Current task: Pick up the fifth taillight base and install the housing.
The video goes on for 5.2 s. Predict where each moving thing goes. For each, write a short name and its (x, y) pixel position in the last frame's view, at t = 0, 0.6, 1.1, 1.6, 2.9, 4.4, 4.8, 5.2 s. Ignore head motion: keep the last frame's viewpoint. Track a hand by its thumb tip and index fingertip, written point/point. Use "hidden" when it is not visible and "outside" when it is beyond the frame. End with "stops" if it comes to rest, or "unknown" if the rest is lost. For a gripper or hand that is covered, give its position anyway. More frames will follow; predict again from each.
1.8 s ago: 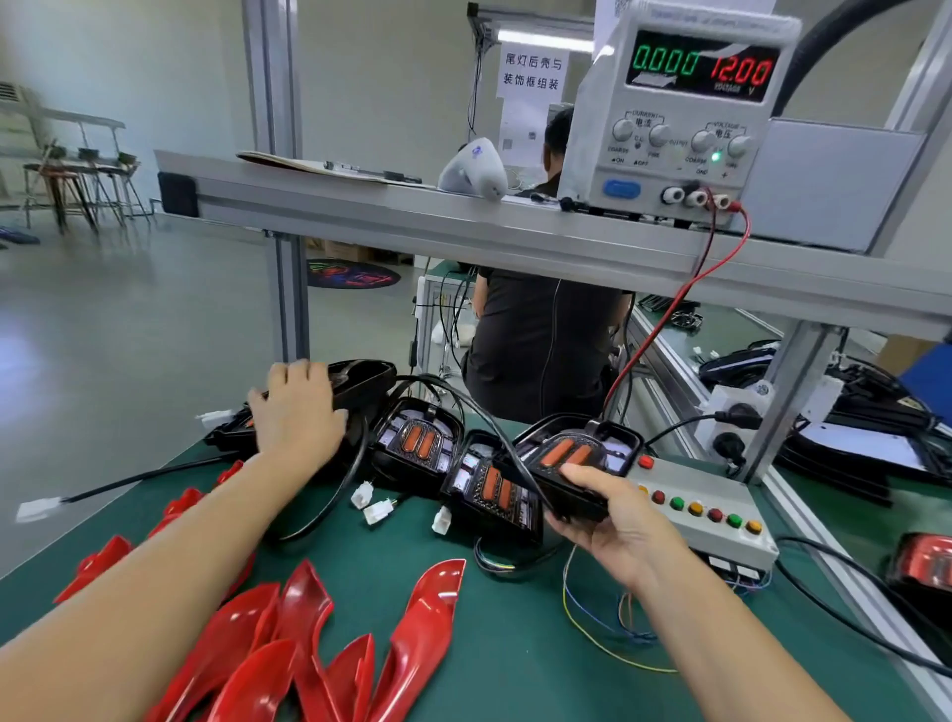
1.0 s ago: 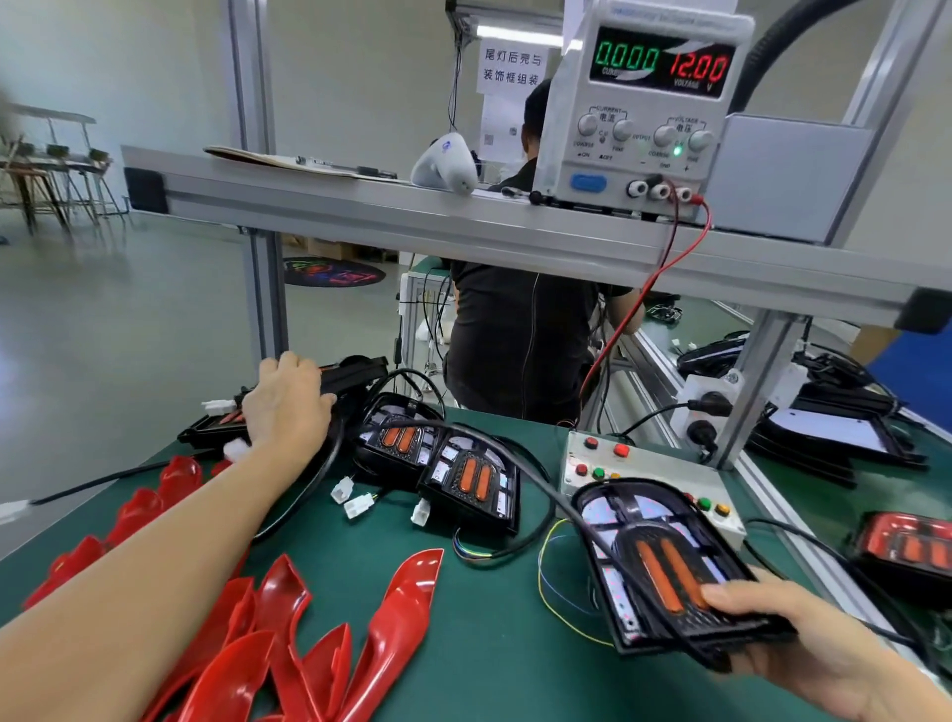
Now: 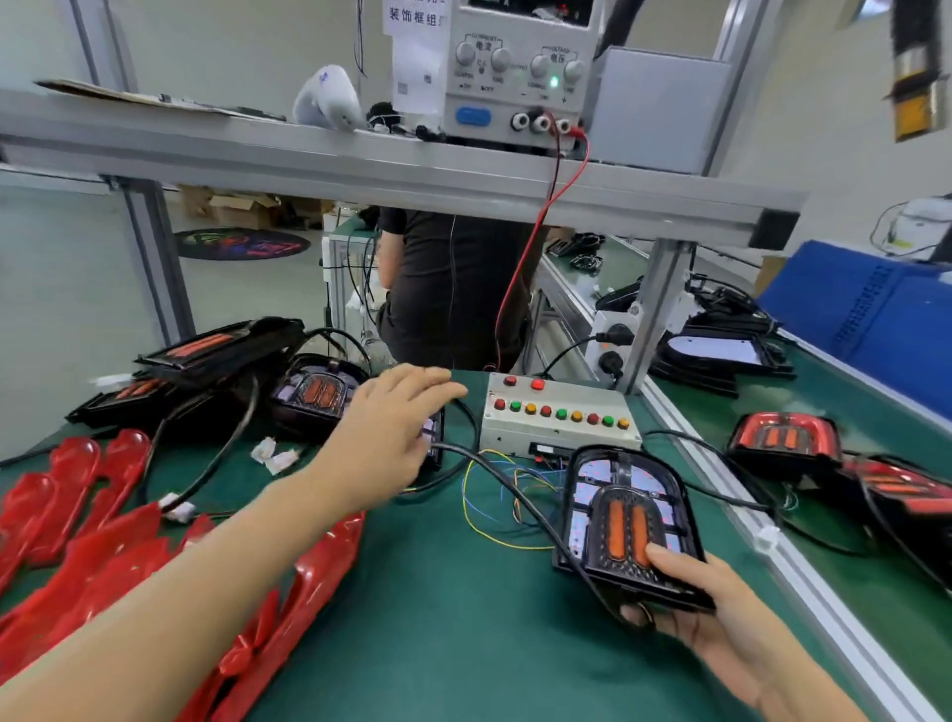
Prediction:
black taillight base with orange strips and cable: (628, 524) (637, 559) (633, 561) (635, 555) (653, 558) (627, 568) (626, 570) (618, 575)
curved red housing piece: hidden hidden hidden hidden (481, 428) (692, 531) (677, 526) (653, 525)
left hand: (422, 434)/(463, 380) (476, 539)/(519, 546) (450, 529)/(501, 507) (326, 494)/(328, 478) (460, 381)/(468, 367) (555, 492)/(570, 494) (562, 486)/(577, 475) (608, 470)/(591, 476)
right hand: (643, 565)/(615, 553) (657, 550)/(633, 545) (643, 534)/(649, 509) (632, 527)/(645, 504) (491, 482)/(479, 436) (693, 554)/(687, 547) (664, 556)/(663, 525) (639, 571)/(644, 527)

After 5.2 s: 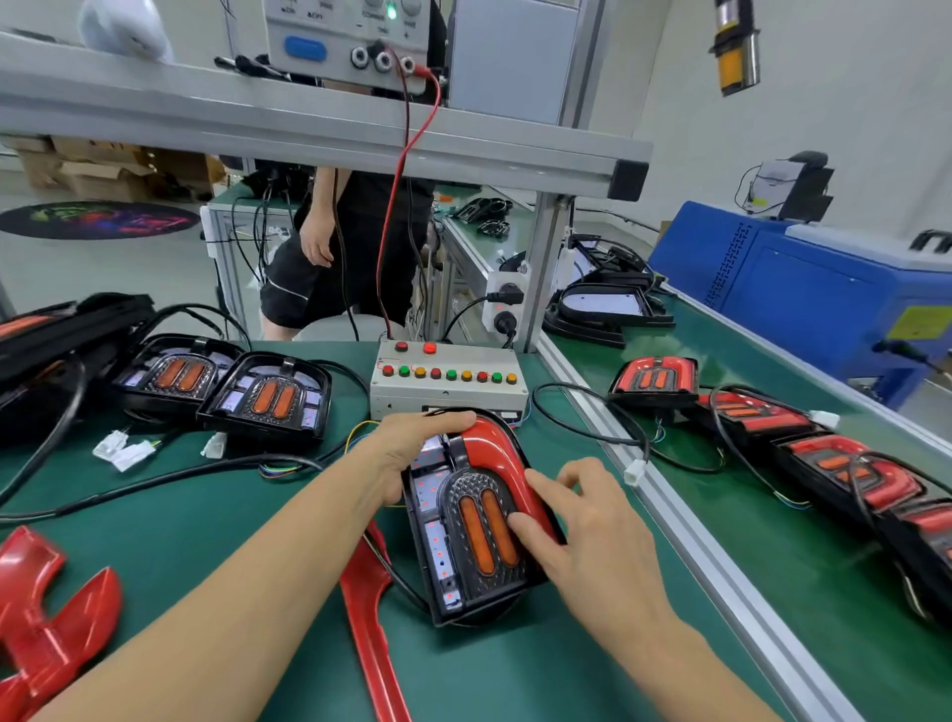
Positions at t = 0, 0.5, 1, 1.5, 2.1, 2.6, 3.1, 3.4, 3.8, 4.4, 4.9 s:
black taillight base with orange strips and cable: (479, 518) (483, 520) (487, 519) (519, 495) (516, 491) (508, 489) stops
curved red housing piece: (509, 466) (514, 476) (516, 474) (544, 472) (528, 457) (516, 468) stops
curved red housing piece: (366, 613) (366, 613) (366, 613) (364, 620) (264, 557) (252, 574) (245, 519) stops
curved red housing piece: outside outside outside outside outside outside outside outside outside (195, 352) (295, 369)
left hand: (482, 422)/(472, 430) (484, 423)/(472, 427) (486, 416)/(473, 418) (396, 621)/(392, 607) (273, 516)/(281, 512) (93, 472)/(122, 464) outside outside outside (175, 353)/(188, 341) (280, 367)/(294, 355)
right hand: (509, 512)/(515, 471) (509, 518)/(501, 505) (515, 511)/(509, 504) (543, 493)/(537, 511) (539, 452)/(541, 443) (186, 528)/(194, 459) (35, 560)/(38, 515) (29, 549)/(24, 513) outside/(4, 439) (186, 414)/(170, 354) (273, 404)/(296, 342)

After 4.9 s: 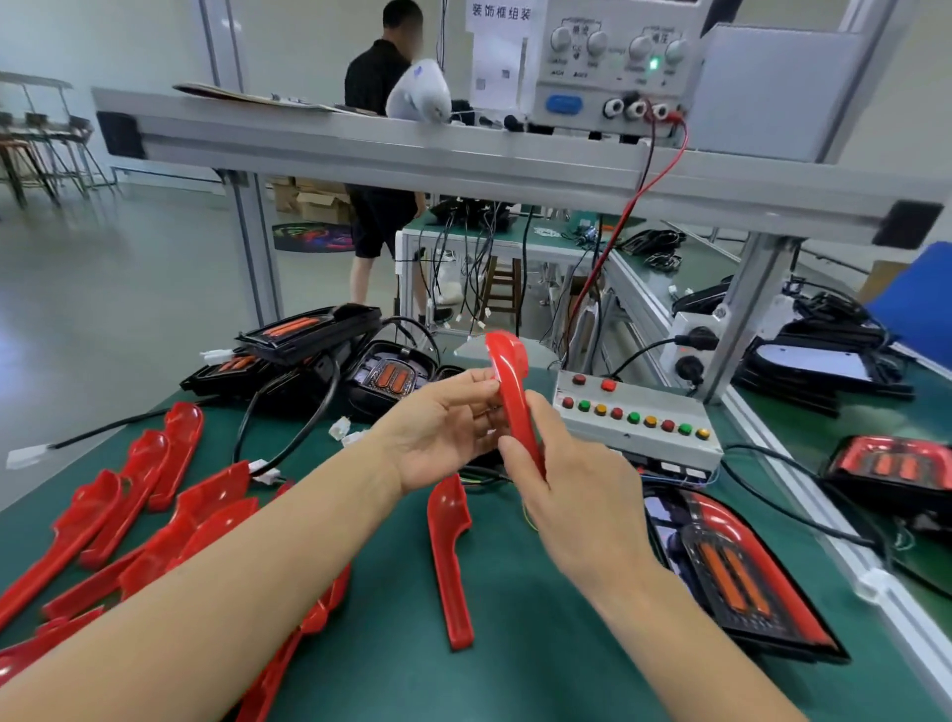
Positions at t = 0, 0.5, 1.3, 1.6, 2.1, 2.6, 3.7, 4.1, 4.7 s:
black taillight base with orange strips and cable: (732, 573) (732, 573) (678, 574) (664, 571) (681, 539) (655, 518) (689, 514) (709, 489) (727, 497)
curved red housing piece: (762, 557) (762, 557) (726, 515) (714, 501) (729, 528) (699, 492) (742, 492) (765, 471) (796, 489)
curved red housing piece: (513, 395) (664, 444) (690, 487) (679, 497) (613, 514) (601, 511) (622, 505) (639, 475) (653, 468)
left hand: (505, 391)/(516, 381) (604, 471)/(605, 467) (618, 506)/(628, 497) (619, 462)/(642, 477) (602, 433)/(623, 454) (611, 456)/(596, 419) (635, 455)/(619, 433) (686, 500)/(663, 466) (688, 485)/(690, 459)
right hand: (505, 427)/(523, 370) (658, 468)/(659, 429) (683, 518)/(680, 467) (677, 537)/(683, 471) (643, 596)/(652, 552) (708, 566)/(699, 599) (658, 573)/(675, 555) (686, 561)/(690, 526) (826, 536)/(763, 528)

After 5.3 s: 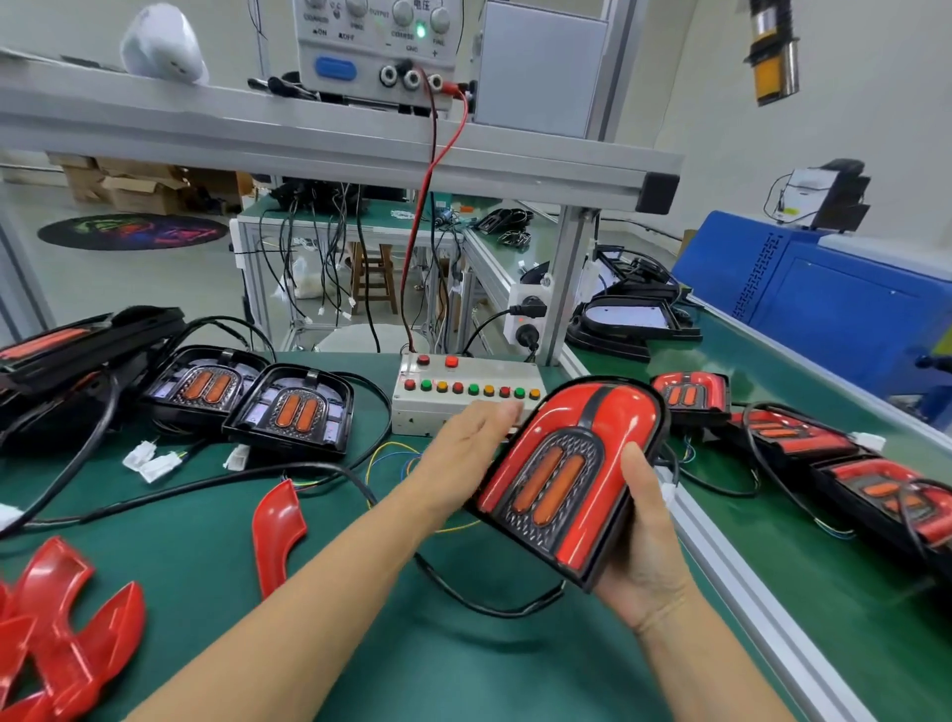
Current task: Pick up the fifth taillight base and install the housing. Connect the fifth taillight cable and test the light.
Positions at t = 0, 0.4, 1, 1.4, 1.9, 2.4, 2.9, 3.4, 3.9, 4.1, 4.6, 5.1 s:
black taillight base with orange strips and cable: (570, 469) (633, 457) (715, 400) (795, 327) (757, 376) (668, 457) (685, 491) (658, 470) (628, 439) stops
curved red housing piece: (614, 466) (679, 461) (743, 416) (808, 323) (774, 375) (697, 455) (717, 490) (681, 465) (678, 454) (677, 449) (673, 433) (673, 433)
curved red housing piece: (528, 439) (595, 429) (669, 376) (752, 301) (714, 355) (623, 439) (638, 473) (610, 459) (603, 443) stops
left hand: (521, 407)/(540, 426) (226, 489)/(255, 487) (203, 494)/(205, 488) (249, 381)/(263, 356) (290, 359)/(322, 347) (429, 385)/(485, 358) (436, 425)/(495, 401) (485, 408)/(514, 414) (507, 424)/(530, 434) (491, 433)/(523, 431) (473, 472)/(473, 451) (459, 477)/(479, 482)
right hand: (617, 455)/(543, 436) (700, 430)/(637, 415) (772, 384)/(693, 363) (859, 290)/(764, 300) (790, 334)/(730, 354) (681, 431)/(663, 447) (703, 464)/(675, 489) (668, 441)/(658, 454) (617, 386)/(595, 393) (642, 365)/(615, 354) (596, 429)/(593, 401) (652, 420)/(628, 418)

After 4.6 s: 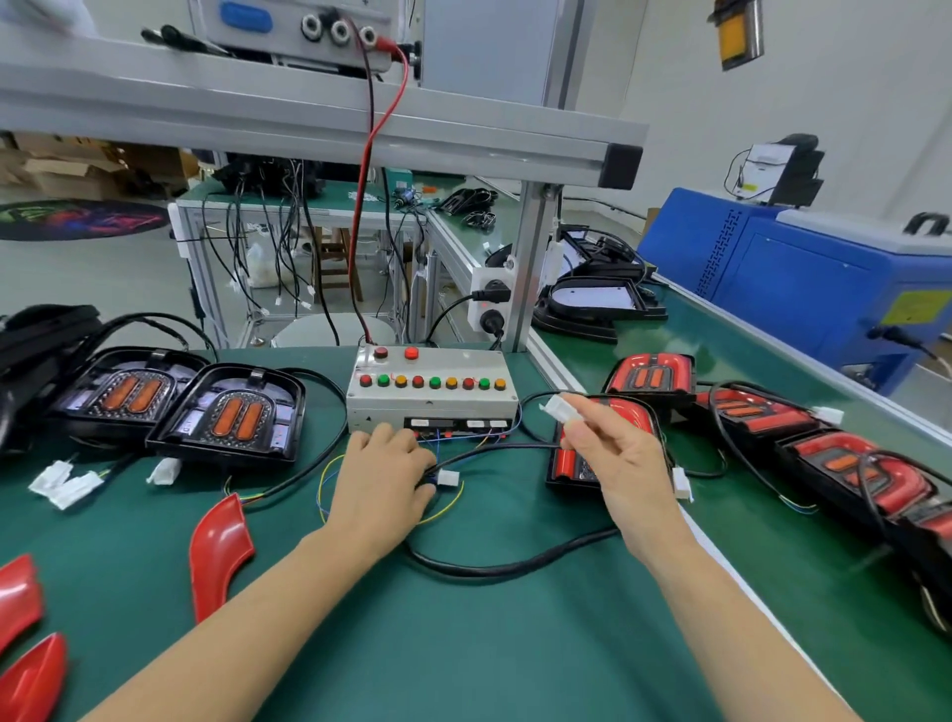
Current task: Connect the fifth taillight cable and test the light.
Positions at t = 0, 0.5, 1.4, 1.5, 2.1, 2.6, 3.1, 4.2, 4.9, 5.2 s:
curved red housing piece: (637, 417) (637, 417) (637, 417) (637, 417) (637, 417) (637, 417) (637, 417) (646, 435) stops
curved red housing piece: (565, 450) (565, 450) (565, 450) (565, 450) (565, 450) (565, 450) (565, 450) (572, 434) (573, 425) (570, 425)
white test connector with colored wires: (448, 478) (448, 478) (441, 407) (460, 413) (475, 430) (456, 454) (450, 534) (516, 524) stops
left hand: (436, 471)/(436, 449) (421, 479)/(443, 482) (414, 412)/(430, 405) (439, 417)/(453, 426) (457, 430)/(473, 421) (438, 447)/(450, 443) (464, 530)/(491, 529) (332, 403)/(362, 352) (346, 407)/(364, 361) (348, 405)/(366, 362)
right hand: (563, 421)/(559, 393) (620, 410)/(595, 408) (579, 412)/(573, 445) (553, 409)/(543, 427) (496, 420)/(501, 452) (470, 448)/(474, 483) (470, 508)/(463, 486) (640, 456)/(653, 441) (660, 446)/(632, 437) (658, 448)/(628, 439)

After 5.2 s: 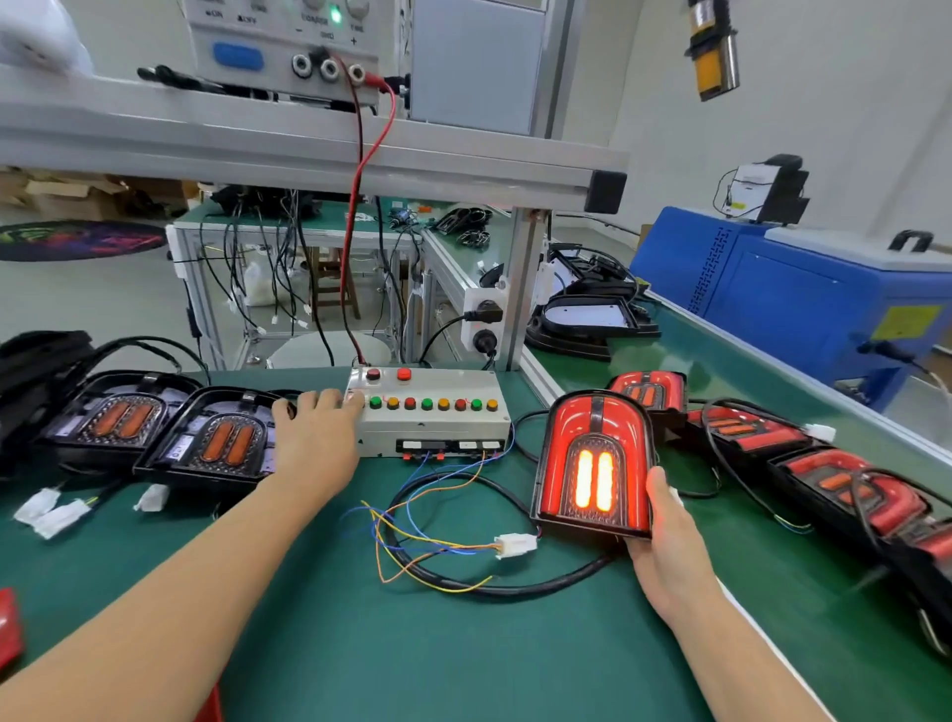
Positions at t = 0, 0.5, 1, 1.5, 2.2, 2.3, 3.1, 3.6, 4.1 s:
left hand: (338, 428)/(357, 384) (369, 424)/(378, 369) (498, 436)/(459, 380) (513, 445)/(471, 389) (511, 450)/(475, 396) (510, 449)/(474, 395) (506, 444)/(474, 396) (504, 440)/(477, 393) (499, 438)/(478, 390)

